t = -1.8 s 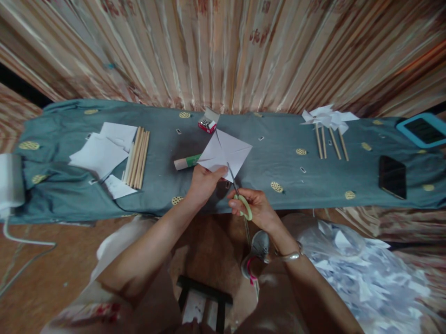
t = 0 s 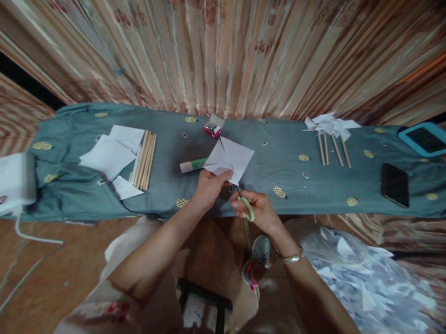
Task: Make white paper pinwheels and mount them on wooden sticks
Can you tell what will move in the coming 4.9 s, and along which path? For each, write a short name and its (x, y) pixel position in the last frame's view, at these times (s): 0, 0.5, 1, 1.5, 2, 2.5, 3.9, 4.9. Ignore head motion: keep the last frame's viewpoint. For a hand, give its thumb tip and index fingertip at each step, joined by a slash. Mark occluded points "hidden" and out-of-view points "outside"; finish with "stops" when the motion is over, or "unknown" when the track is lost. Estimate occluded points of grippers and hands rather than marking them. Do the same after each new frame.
white paper square with diagonal cuts: (229, 160) (238, 168) (242, 169) (242, 169) (242, 169) (242, 169) (241, 167) (237, 181)
green-handled scissors: (242, 199) (272, 194) (273, 176) (272, 169) (272, 165) (270, 164) (264, 163) (264, 163)
green and white glue stick: (197, 164) (197, 164) (197, 164) (201, 162) (201, 164) (216, 167) (265, 163) (263, 169)
white glue stick cap: (186, 167) (186, 167) (186, 167) (187, 169) (188, 170) (205, 180) (202, 162) (202, 162)
left hand: (235, 172)/(231, 169) (245, 176)/(240, 171) (234, 187)/(230, 180) (198, 172)/(200, 158) (197, 172)/(196, 165) (215, 172)/(214, 173) (228, 184)/(237, 178) (236, 205)/(239, 192)
right hand: (229, 206)/(233, 205) (264, 195)/(272, 189) (269, 184)/(278, 181) (269, 177)/(280, 173) (273, 173)/(278, 168) (267, 169)/(268, 169) (271, 157)/(267, 166) (255, 175)/(258, 174)

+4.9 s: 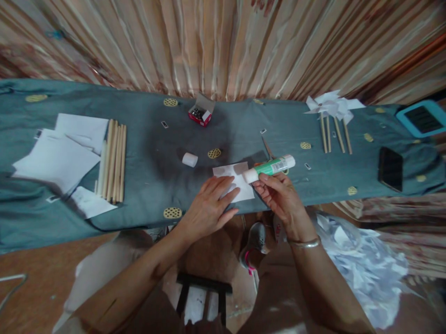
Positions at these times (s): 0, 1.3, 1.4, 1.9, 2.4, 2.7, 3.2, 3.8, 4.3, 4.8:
green and white glue stick: (270, 169) (254, 169) (253, 169) (245, 168) (243, 170) (242, 172) (244, 175) (248, 174) (247, 171) (244, 169)
right hand: (259, 175)/(261, 173) (238, 179)/(245, 175) (236, 180)/(245, 177) (231, 181)/(241, 175) (229, 182)/(238, 177) (231, 184)/(238, 181) (231, 188)/(239, 184) (235, 186)/(243, 182) (234, 183)/(243, 178) (231, 181)/(239, 176)

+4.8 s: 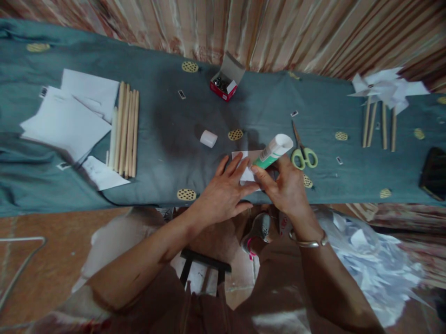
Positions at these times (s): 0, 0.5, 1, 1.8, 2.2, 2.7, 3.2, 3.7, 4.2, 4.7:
white paper square with diagonal cuts: (249, 170) (248, 169) (249, 169) (249, 170) (249, 170) (257, 170) (261, 189) stops
green and white glue stick: (270, 154) (268, 156) (272, 159) (268, 154) (268, 155) (326, 148) (315, 161) (297, 162) (283, 163) (281, 164)
white glue stick cap: (208, 139) (208, 139) (208, 139) (208, 139) (208, 139) (208, 139) (210, 139) (235, 156) (242, 164) (245, 167)
left hand: (250, 204)/(259, 186) (250, 204)/(258, 185) (248, 204)/(260, 186) (251, 204)/(259, 186) (249, 204)/(259, 185) (248, 203)/(259, 186) (208, 149)/(219, 128) (240, 167)/(237, 149) (248, 176)/(241, 159) (249, 179)/(244, 161)
right hand: (253, 167)/(261, 162) (251, 171)/(258, 166) (255, 174)/(262, 169) (253, 167)/(260, 164) (252, 170)/(259, 168) (299, 153)/(299, 158) (316, 158)/(306, 158) (299, 160)/(290, 162) (288, 161)/(280, 164) (286, 162)/(277, 164)

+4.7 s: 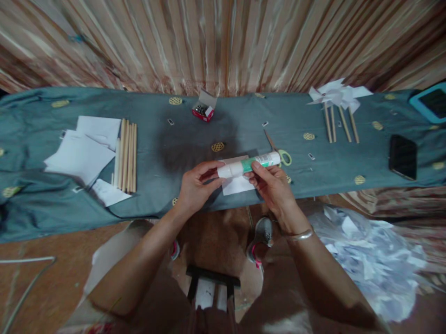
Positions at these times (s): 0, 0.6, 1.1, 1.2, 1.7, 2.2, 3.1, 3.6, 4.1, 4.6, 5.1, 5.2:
white paper square with diagonal cuts: (237, 182) (237, 182) (237, 182) (237, 182) (237, 182) (237, 182) (237, 176) (240, 179) (244, 176) stops
green and white glue stick: (251, 165) (245, 167) (237, 173) (234, 174) (222, 180) (187, 162) stops
white glue stick cap: (225, 172) (224, 172) (217, 179) (213, 181) (202, 188) (172, 170) stops
left hand: (229, 181)/(224, 167) (225, 179)/(223, 167) (224, 185)/(224, 171) (223, 185)/(223, 173) (215, 191)/(215, 180) (181, 171)/(180, 162) (233, 194)/(235, 192) (237, 196)/(240, 194) (239, 193)/(238, 194) (238, 195)/(243, 193) stops
right hand: (252, 163)/(251, 166) (243, 166)/(244, 170) (234, 173)/(235, 176) (229, 176)/(232, 178) (216, 183)/(219, 182) (247, 178)/(242, 174) (238, 198)/(236, 186) (243, 195)/(240, 197) (242, 193)/(241, 195) (244, 189)/(242, 191) stops

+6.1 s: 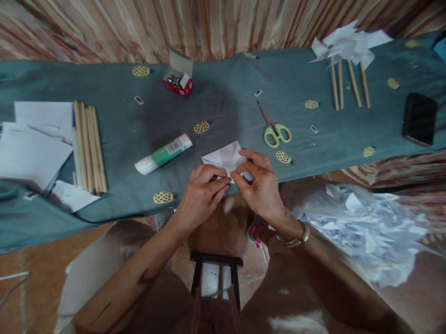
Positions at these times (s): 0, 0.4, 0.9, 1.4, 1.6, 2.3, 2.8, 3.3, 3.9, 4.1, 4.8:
white paper square with diagonal cuts: (227, 160) (227, 160) (228, 160) (227, 160) (227, 161) (225, 160) (226, 161) (228, 163) (223, 160) (223, 161) (217, 162)
left hand: (228, 186)/(232, 182) (228, 186)/(232, 184) (228, 186)/(232, 184) (229, 186)/(232, 184) (228, 186)/(232, 184) (228, 186)/(232, 183) (223, 187)/(230, 182) (213, 176)/(216, 167) (220, 187)/(225, 176) (224, 187)/(227, 182) (212, 184)/(219, 181)
right hand: (233, 173)/(235, 176) (232, 173)/(234, 177) (235, 177)/(236, 182) (233, 177)/(236, 181) (233, 177)/(236, 181) (239, 180)/(226, 173) (247, 175)/(231, 168) (251, 169)/(243, 155) (246, 175)/(235, 163) (243, 180)/(230, 168) (224, 189)/(223, 178)

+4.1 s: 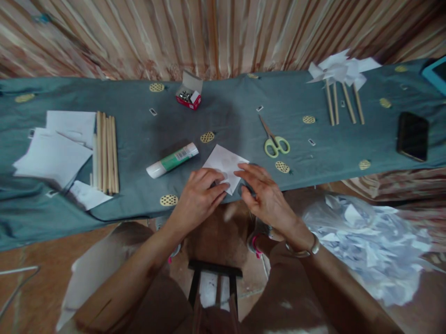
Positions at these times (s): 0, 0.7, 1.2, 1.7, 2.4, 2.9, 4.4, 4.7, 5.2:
left hand: (227, 193)/(229, 188) (215, 189)/(222, 187) (214, 189)/(220, 186) (216, 193)/(223, 188) (220, 197)/(223, 191) (222, 201)/(225, 192) (225, 204)/(229, 193) stops
right hand: (245, 187)/(233, 175) (227, 194)/(226, 184) (220, 198)/(220, 184) (224, 198)/(221, 189) (229, 187)/(224, 187) (229, 185)/(227, 188) (229, 184)/(229, 189) (228, 184)/(228, 185) (231, 188)/(219, 180)

